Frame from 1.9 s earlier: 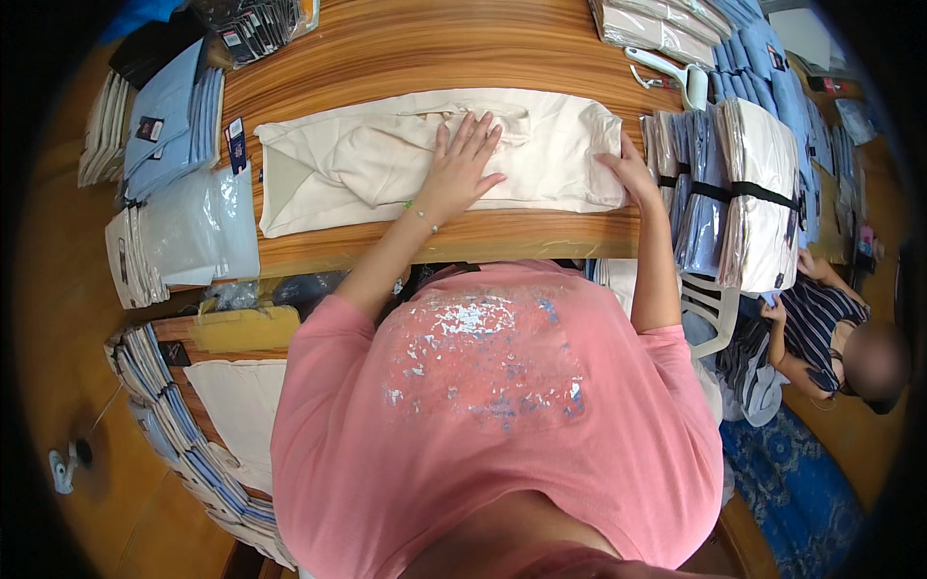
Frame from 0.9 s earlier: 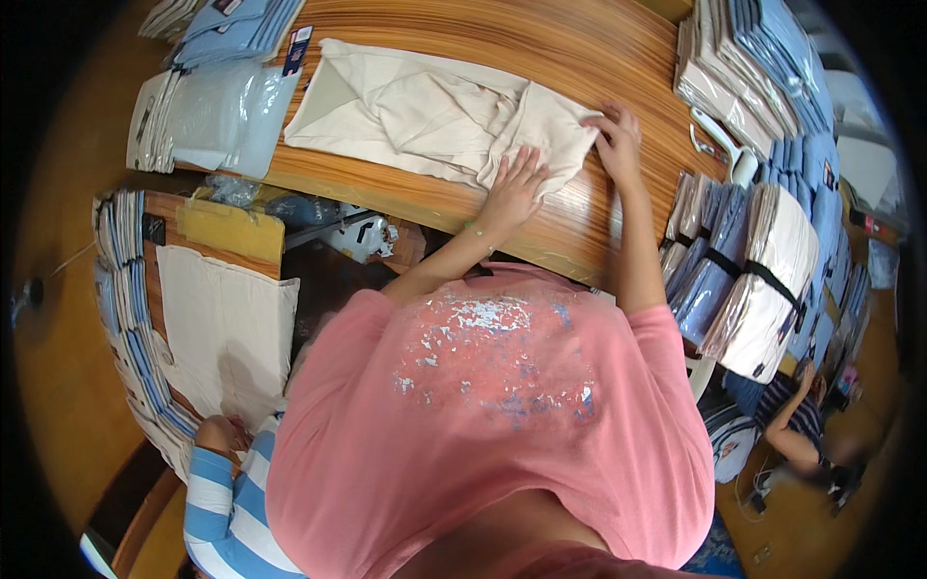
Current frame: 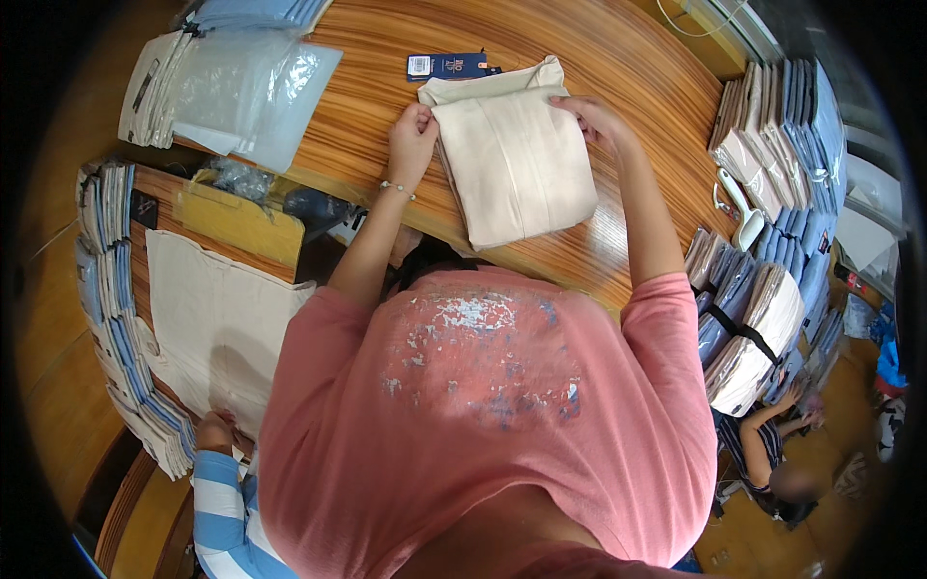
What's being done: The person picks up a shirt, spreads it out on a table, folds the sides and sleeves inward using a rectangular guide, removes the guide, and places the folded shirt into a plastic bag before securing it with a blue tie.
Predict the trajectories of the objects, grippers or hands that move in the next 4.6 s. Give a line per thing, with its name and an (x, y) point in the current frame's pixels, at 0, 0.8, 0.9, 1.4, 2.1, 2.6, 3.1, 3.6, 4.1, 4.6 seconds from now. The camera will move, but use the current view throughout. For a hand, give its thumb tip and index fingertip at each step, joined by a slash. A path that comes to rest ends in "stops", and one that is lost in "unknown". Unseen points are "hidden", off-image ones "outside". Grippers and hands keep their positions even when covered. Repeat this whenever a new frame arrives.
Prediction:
cream shirt: (510, 155) (512, 152) (512, 152) (510, 151) (509, 149) (506, 148) (509, 148) (508, 148) (510, 148) (604, 113)
navy hang tag: (446, 65) (446, 65) (446, 65) (446, 65) (446, 65) (446, 65) (446, 65) (446, 65) (446, 65) (677, 94)
left hand: (437, 121)/(436, 113) (428, 94)/(428, 97) (426, 93)/(425, 98) (445, 109)/(440, 114) (447, 124)/(432, 123) (393, 204)/(385, 208) (432, 90)/(428, 83) (424, 89)/(422, 88) (439, 98)/(413, 97) (481, 83)/(484, 44)
right hand: (553, 104)/(555, 110) (555, 79)/(551, 70) (554, 77)/(553, 69) (549, 79)/(554, 57) (550, 76)/(559, 61) (548, 75)/(557, 61) (552, 67)/(560, 74) (548, 70)/(552, 68) (543, 74)/(553, 67) (703, 170)/(712, 160)

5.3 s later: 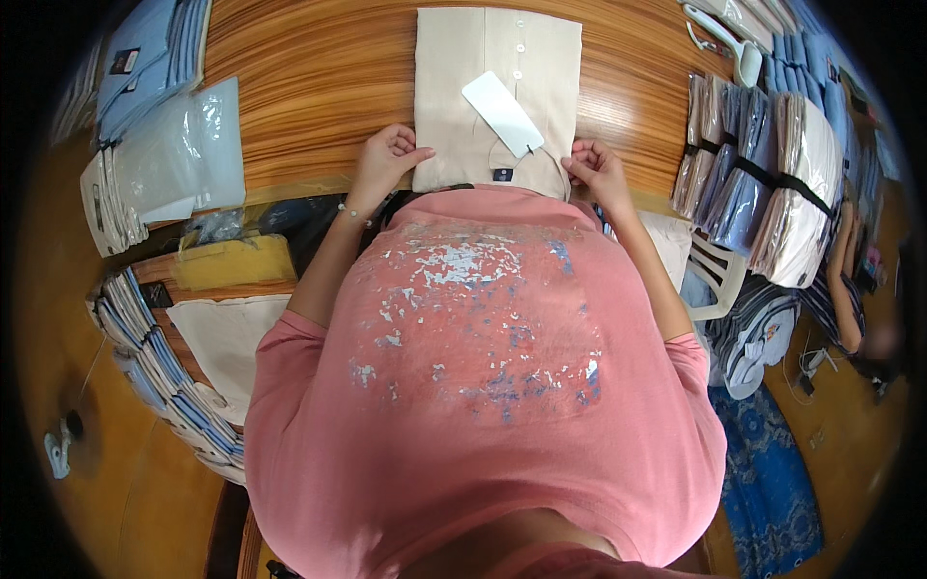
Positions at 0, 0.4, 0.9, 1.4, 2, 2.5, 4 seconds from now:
navy hang tag: (503, 113) (503, 113) (503, 113) (496, 113) (537, 94) (529, 96) hidden
left hand: (428, 151)/(418, 144) (425, 178)/(429, 172) (426, 184)/(424, 169) (440, 183)/(438, 178) (474, 184)/(492, 179) (468, 187)/(487, 179) (177, 172)/(176, 173)
right hand: (567, 158)/(571, 156) (555, 180)/(554, 176) (559, 182)/(561, 161) (540, 149)/(551, 137) (524, 109)/(529, 86) (549, 96)/(559, 72) (222, 129)/(217, 116)

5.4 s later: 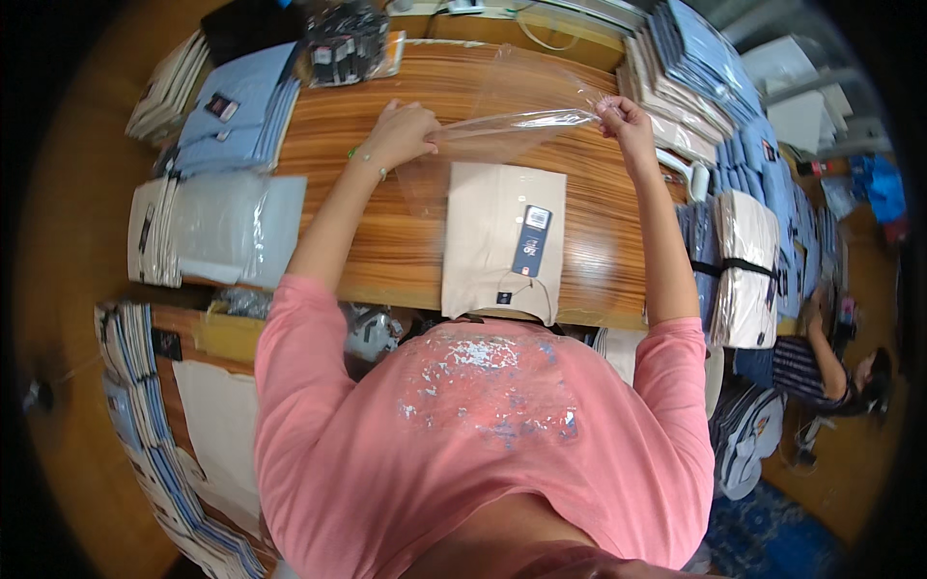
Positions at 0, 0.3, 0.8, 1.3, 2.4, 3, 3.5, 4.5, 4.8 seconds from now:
clear plastic bag: (507, 123) (553, 108) (496, 140) (491, 138) (508, 138) (489, 163) (512, 142) (511, 109) (516, 106)
left hand: (432, 151)/(431, 139) (482, 141)/(469, 116) (492, 167)/(494, 158) (462, 155)/(466, 151) (464, 153)/(459, 144) (470, 169)/(489, 157) (454, 146)/(459, 132) (452, 127)/(480, 151) (477, 127)/(489, 133)
right hand: (596, 109)/(594, 107) (608, 152)/(616, 145) (560, 158)/(549, 154) (539, 162)/(534, 162) (567, 167)/(564, 169) (563, 141)/(554, 132) (561, 159)/(556, 145) (577, 127)/(564, 116) (583, 146)/(571, 139)

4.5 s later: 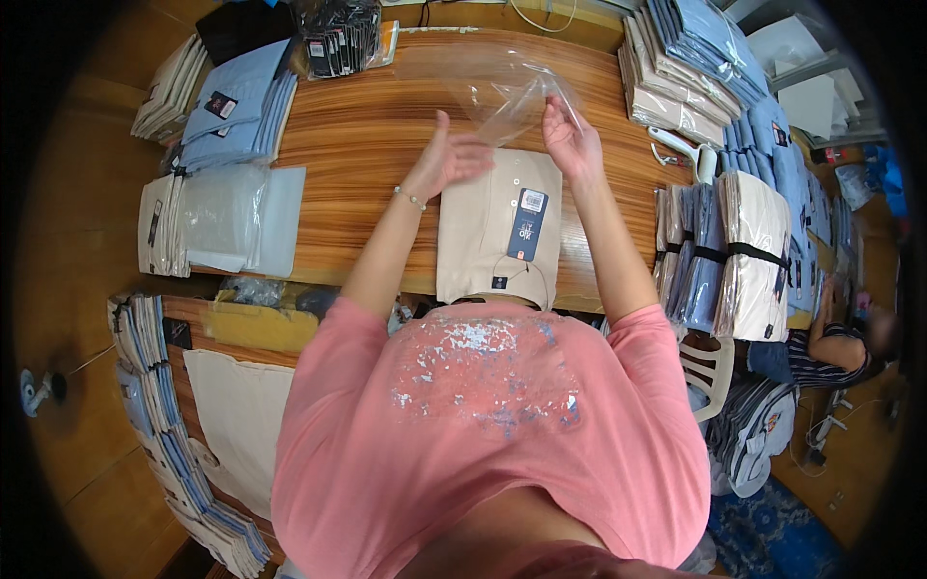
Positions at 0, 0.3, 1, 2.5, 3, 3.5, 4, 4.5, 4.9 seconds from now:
cream shirt: (500, 227) (500, 227) (500, 227) (500, 227) (500, 227) (500, 227) (496, 226) (502, 157) (501, 160)
navy hang tag: (527, 224) (527, 224) (527, 224) (527, 224) (527, 224) (527, 224) (527, 224) (528, 142) (530, 143)
clear plastic bag: (500, 91) (505, 87) (486, 108) (498, 109) (495, 103) (500, 119) (496, 201) (500, 167) (498, 168)
left hand: (439, 112)/(472, 135) (465, 111)/(479, 116) (458, 134)/(466, 131) (459, 145)/(457, 146) (452, 143)/(449, 140) (449, 175)/(447, 164) (445, 264)/(449, 248) (444, 227)/(436, 211) (491, 246)/(509, 191)
right hand: (570, 106)/(555, 95) (578, 125)/(565, 119) (553, 154)/(548, 148) (559, 152)/(559, 155) (551, 154)/(549, 154) (552, 184)/(552, 183) (550, 267)/(549, 264) (554, 229)/(557, 236) (547, 233)/(546, 234)

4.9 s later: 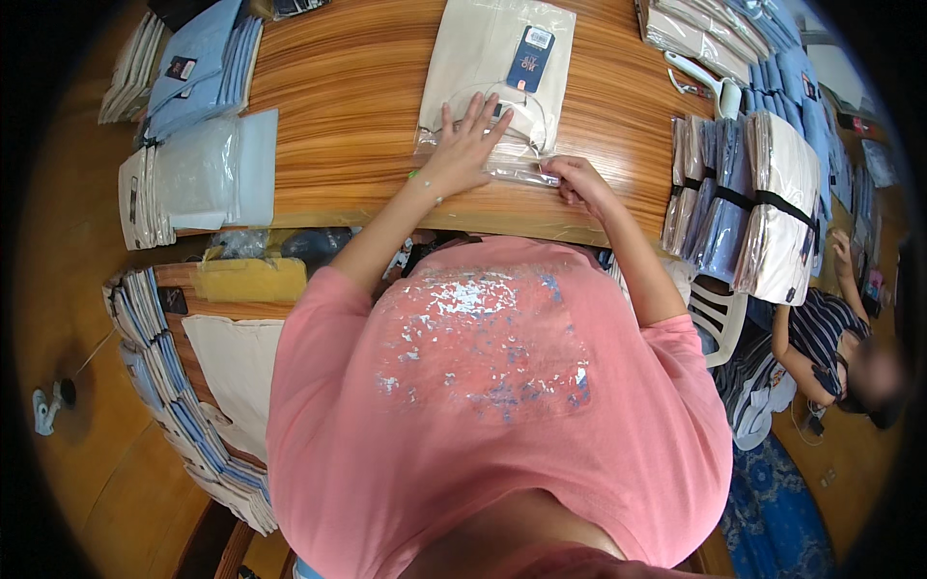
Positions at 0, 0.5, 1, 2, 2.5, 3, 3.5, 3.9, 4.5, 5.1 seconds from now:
cream shirt: (497, 78) (519, 15) (504, 60) (502, 49) (503, 59) (509, 67) (508, 73) (508, 77) (505, 72) (499, 67)
clear plastic bag: (494, 87) (518, 19) (501, 74) (499, 54) (497, 78) (505, 81) (503, 87) (501, 91) (499, 97) (494, 87)
left hand: (488, 172)/(506, 112) (490, 69)/(479, 38) (491, 174)/(501, 170) (493, 147)/(503, 118) (501, 96)/(516, 83) (510, 131)/(532, 104) unknown
right hand: (551, 158)/(551, 160) (556, 63)/(559, 46) (546, 127)/(550, 100) (512, 109)/(495, 84) (474, 146)/(467, 134) (454, 158)/(452, 152) (446, 211)/(442, 200) (527, 164)/(524, 154) (534, 219)/(533, 212) (560, 162)/(553, 150)

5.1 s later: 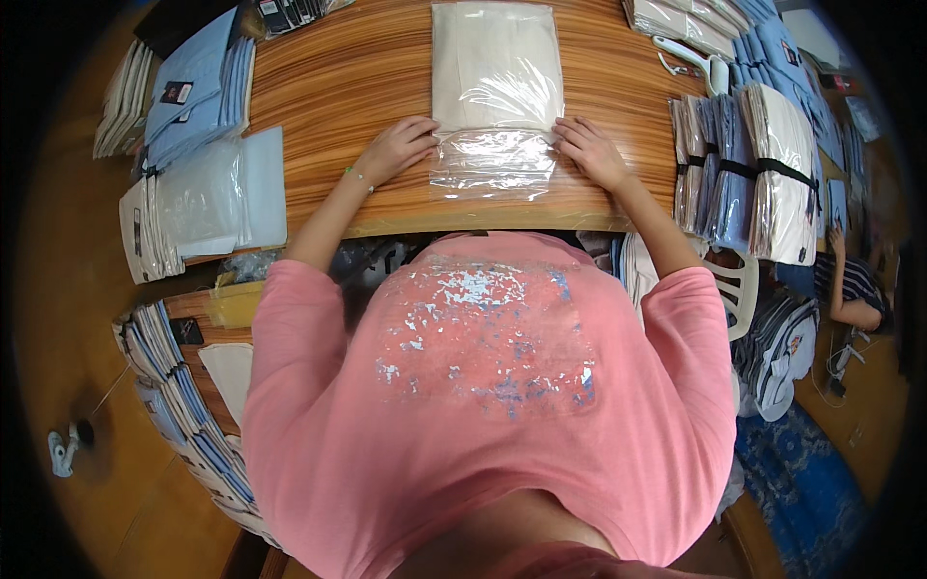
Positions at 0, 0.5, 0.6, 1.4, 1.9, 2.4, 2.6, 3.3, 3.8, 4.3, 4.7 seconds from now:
cream shirt: (497, 67) (494, 66) (496, 66) (500, 61) (497, 61) (497, 59) (495, 59) (502, 40) (510, 75) (505, 74) (510, 85)
clear plastic bag: (495, 87) (495, 84) (496, 84) (500, 64) (497, 63) (497, 60) (495, 61) (502, 41) (510, 75) (505, 74) (510, 85)
left hand: (426, 148)/(435, 140) (443, 157)/(443, 145) (443, 154)/(443, 144) (434, 74)/(433, 84) (438, 77)/(430, 82) (440, 84)/(441, 68) (439, 87)/(437, 68) (458, 98)/(466, 64) (456, 2)/outside (500, 27)/(491, 14) (504, 35)/(493, 19)
right hand: (568, 153)/(560, 143) (563, 159)/(560, 149) (560, 157)/(560, 147) (566, 86)/(564, 88) (559, 88)/(562, 90) (553, 89)/(554, 73) (553, 89)/(556, 71) (559, 86)/(561, 70) (540, 5)/outside (503, 28)/(508, 14) (507, 40)/(509, 22)

